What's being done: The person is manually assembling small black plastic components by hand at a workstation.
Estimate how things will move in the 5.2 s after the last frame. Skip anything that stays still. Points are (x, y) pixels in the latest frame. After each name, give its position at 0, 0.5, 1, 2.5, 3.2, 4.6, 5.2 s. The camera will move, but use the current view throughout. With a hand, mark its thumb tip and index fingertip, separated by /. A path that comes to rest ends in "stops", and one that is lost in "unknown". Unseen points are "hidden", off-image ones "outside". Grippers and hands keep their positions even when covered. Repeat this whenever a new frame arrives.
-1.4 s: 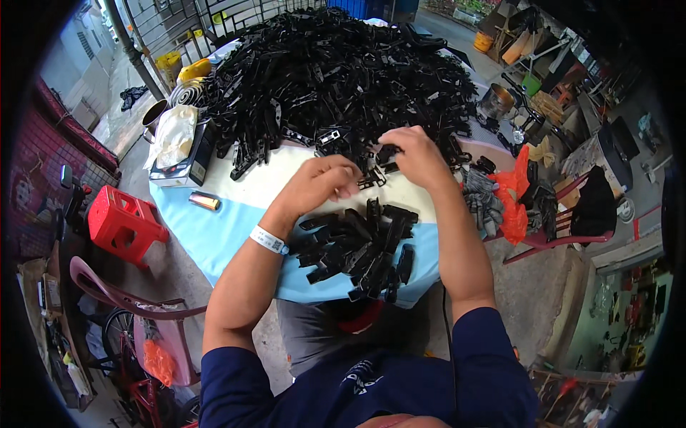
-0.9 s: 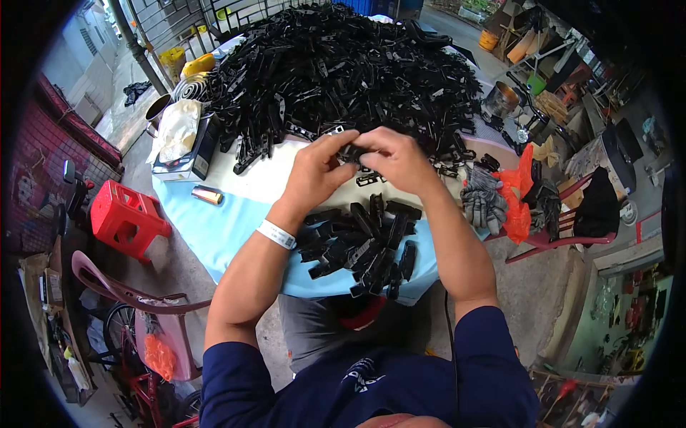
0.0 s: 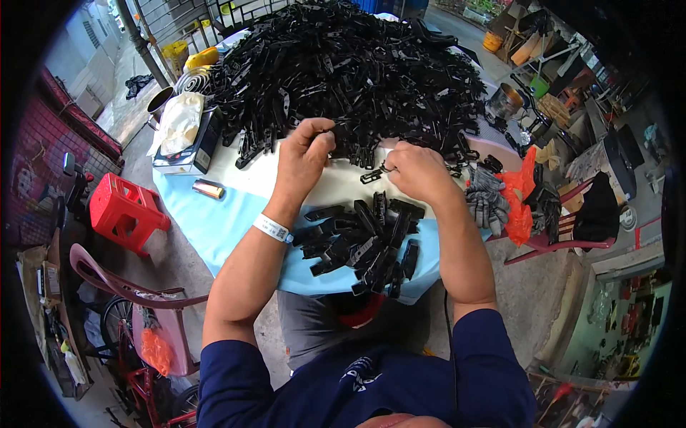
black plastic housing: (345, 143) (339, 139) (352, 149) (330, 159) (333, 160) (347, 154) (356, 153)
small black slotted clip: (372, 175) (366, 146) hidden hidden hidden hidden hidden
left hand: (329, 136)/(331, 127) (341, 149)/(343, 128) (346, 161)/(351, 134) (301, 124)/(309, 121) (312, 129)/(319, 126) (348, 166)/(356, 148) (346, 154)/(350, 123)
right hand: (393, 175)/(395, 168) (368, 151)/(364, 143) (364, 141)/(366, 143) (378, 164)/(378, 156) (422, 131)/(417, 115) (373, 162)/(365, 147) (369, 153)/(362, 145)

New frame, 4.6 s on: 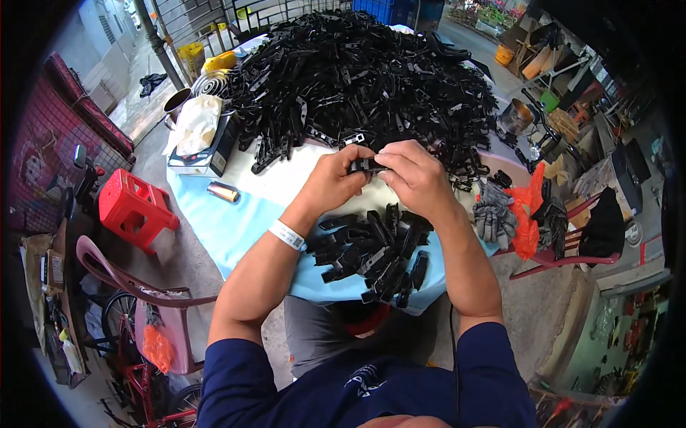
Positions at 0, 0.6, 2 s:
black plastic housing: (362, 165) (372, 165) (371, 199)
left hand: (363, 177)/(371, 160) (361, 165)/(366, 135) (357, 152)/(363, 149)
right hand: (388, 174)/(381, 158) (384, 165)/(378, 156) (398, 149)/(393, 139)

